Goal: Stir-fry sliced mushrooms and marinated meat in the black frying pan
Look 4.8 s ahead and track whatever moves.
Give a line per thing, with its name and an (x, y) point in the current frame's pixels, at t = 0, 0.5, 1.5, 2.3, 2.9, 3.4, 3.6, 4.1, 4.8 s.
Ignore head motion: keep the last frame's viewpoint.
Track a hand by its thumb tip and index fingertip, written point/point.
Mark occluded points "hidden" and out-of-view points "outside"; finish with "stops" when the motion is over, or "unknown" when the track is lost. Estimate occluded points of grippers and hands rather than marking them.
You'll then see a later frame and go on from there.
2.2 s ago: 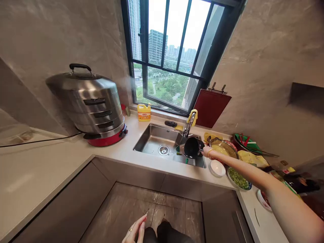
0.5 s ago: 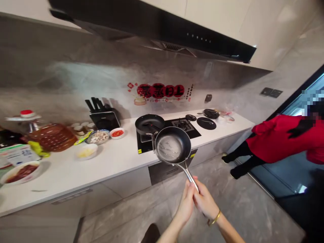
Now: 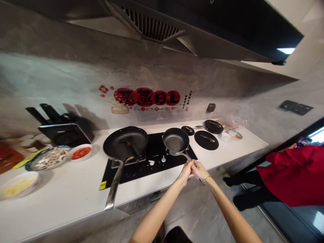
small black saucepan: (176, 140) (176, 133) (183, 134) (184, 139) (191, 135) (194, 135) (194, 135) (192, 135) (193, 132)
small black lid: (188, 130) (188, 130) (188, 130) (187, 129) (192, 130) (194, 133) (194, 133) (193, 125) (193, 125)
large flat black lid: (206, 140) (206, 140) (206, 140) (206, 140) (206, 140) (206, 140) (206, 140) (207, 141) (213, 145)
left hand: (193, 161)/(195, 161) (193, 139)/(195, 141) (203, 141)/(203, 147) (207, 144)/(207, 148) (209, 139)/(209, 144) (211, 139)/(211, 143) (211, 139)/(210, 143) (208, 139)/(207, 143) (207, 133)/(207, 138)
right hand: (189, 162)/(189, 164) (192, 141)/(193, 143) (204, 133)/(202, 135) (191, 126)/(193, 129) (202, 125)/(202, 128) (203, 129)/(204, 131) (203, 129)/(204, 131) (211, 139)/(209, 138) (218, 142)/(216, 139)

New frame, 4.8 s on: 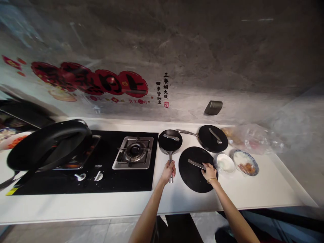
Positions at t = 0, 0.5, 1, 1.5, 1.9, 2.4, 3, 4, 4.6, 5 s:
small black saucepan: (170, 142) (175, 134) stops
large black frying pan: (48, 145) (48, 145) (48, 145) (48, 145) (48, 145) (46, 148) (42, 146) stops
black spatula: (46, 155) (46, 155) (46, 155) (46, 155) (41, 158) (40, 163) (3, 166) (22, 154) (19, 157) (32, 145)
left hand: (175, 160)/(173, 166) (194, 141)/(194, 145) (173, 168)/(172, 168) outside outside outside outside outside outside outside
right hand: (203, 170)/(203, 163) (205, 162)/(205, 158) (181, 180)/(181, 170) (35, 208)/(26, 192) (8, 180)/(13, 175) outside/(9, 167) outside outside outside outside

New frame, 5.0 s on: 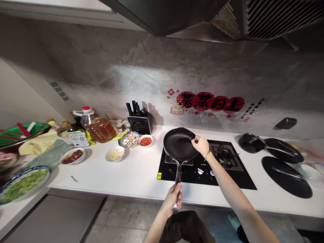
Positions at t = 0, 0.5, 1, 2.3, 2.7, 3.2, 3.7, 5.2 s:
black spatula: (188, 140) (196, 145) (186, 142) (187, 138) (199, 145) (182, 144) (187, 141) (180, 160)
left hand: (180, 181)/(181, 187) (180, 182)/(181, 187) (179, 180)/(182, 187) (180, 181)/(182, 187) (180, 181)/(181, 187) (181, 181)/(181, 187) (182, 182)/(182, 187) outside
right hand: (195, 139)/(195, 141) (199, 134)/(200, 138) (193, 140)/(195, 145) (193, 136)/(195, 139) (204, 135)/(206, 139) (194, 142)/(194, 145) (192, 143)/(192, 146) outside

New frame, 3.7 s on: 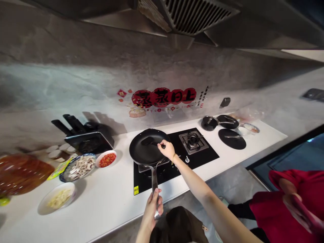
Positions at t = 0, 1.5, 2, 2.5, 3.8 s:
black spatula: (154, 143) (153, 165) hidden hidden hidden
left hand: (158, 188)/(161, 191) outside outside unknown
right hand: (159, 144)/(160, 146) outside outside unknown

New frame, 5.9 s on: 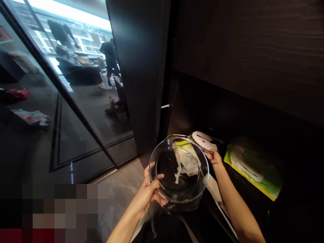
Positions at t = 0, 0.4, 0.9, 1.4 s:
clear glass bowl: (179, 171) (157, 195) outside hidden
white perforated steamer plate: hidden (202, 143) (208, 227) hidden
left hand: (162, 182)/(153, 163) (130, 221)/(117, 195) unknown

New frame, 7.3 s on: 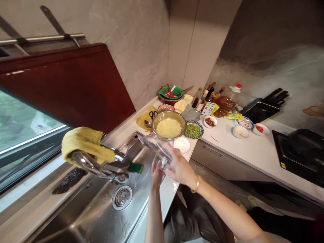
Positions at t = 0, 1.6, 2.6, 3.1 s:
clear glass bowl: (156, 150) (248, 136) (285, 139) (285, 139)
left hand: (162, 160)/(157, 154) (229, 121)/(226, 121) outside outside
right hand: (174, 166)/(174, 142) (255, 143)/(253, 146) outside outside

